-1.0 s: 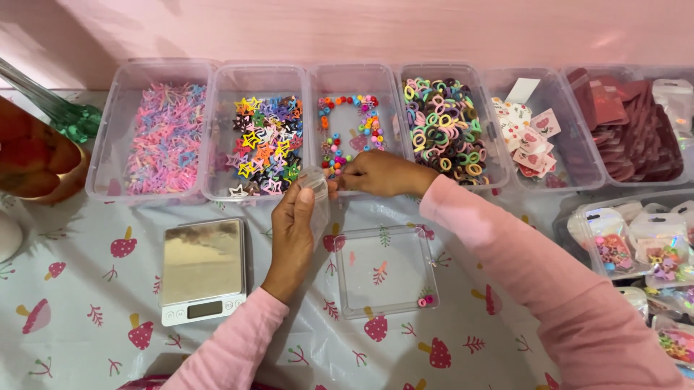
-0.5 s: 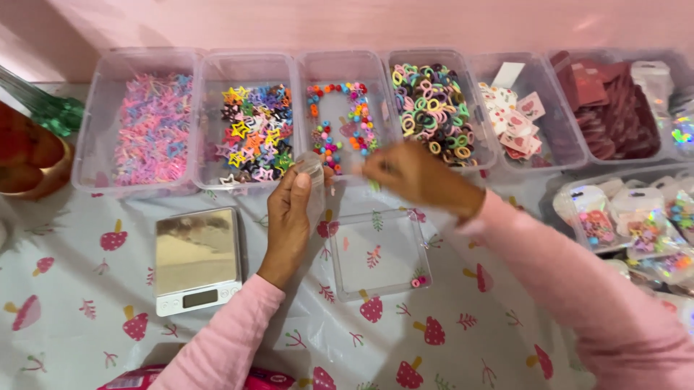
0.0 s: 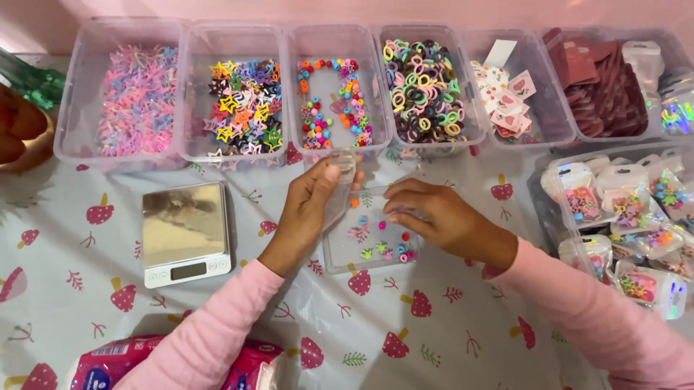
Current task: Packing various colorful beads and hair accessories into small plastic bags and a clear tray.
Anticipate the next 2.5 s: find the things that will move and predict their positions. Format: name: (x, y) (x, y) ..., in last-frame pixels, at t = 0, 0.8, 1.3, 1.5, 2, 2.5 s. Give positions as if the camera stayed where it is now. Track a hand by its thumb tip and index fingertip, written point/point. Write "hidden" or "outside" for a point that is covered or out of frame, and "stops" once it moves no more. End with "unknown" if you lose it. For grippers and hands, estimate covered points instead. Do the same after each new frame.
small clear plastic bag: (339, 186) (359, 220) (381, 227) (353, 212) (356, 214) (365, 213)
handful of colorful beads: (377, 236) (382, 254) stops
left hand: (334, 166)/(357, 160) (353, 204)/(379, 198) (376, 221)/(394, 209) (346, 200)/(368, 189) (349, 201)/(377, 196) (353, 211)/(385, 210)
right hand: (390, 216)/(383, 214) (393, 233)/(388, 228) (403, 213)/(396, 204) (406, 233)/(401, 233) (407, 240)/(397, 235) (401, 210)/(394, 205)

